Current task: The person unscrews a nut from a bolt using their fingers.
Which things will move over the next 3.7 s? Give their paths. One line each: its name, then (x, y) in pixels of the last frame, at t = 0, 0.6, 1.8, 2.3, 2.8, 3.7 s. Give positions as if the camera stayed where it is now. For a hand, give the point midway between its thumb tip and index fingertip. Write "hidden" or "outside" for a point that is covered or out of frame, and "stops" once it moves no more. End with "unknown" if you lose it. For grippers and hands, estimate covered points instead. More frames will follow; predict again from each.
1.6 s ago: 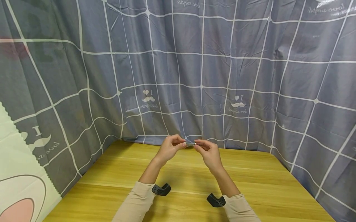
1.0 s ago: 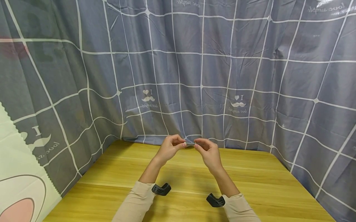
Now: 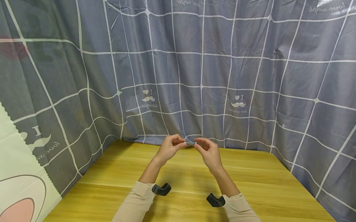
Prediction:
metal bolt: (190, 144) (189, 143) (182, 144) (177, 150) (173, 157) (168, 161)
small metal nut: (195, 144) (195, 143) (203, 145) (211, 150) (219, 159) (226, 166)
left hand: (184, 144) (183, 143) (176, 145) (171, 150) (168, 158) (163, 162)
right hand: (192, 143) (192, 143) (200, 146) (207, 151) (217, 159) (224, 167)

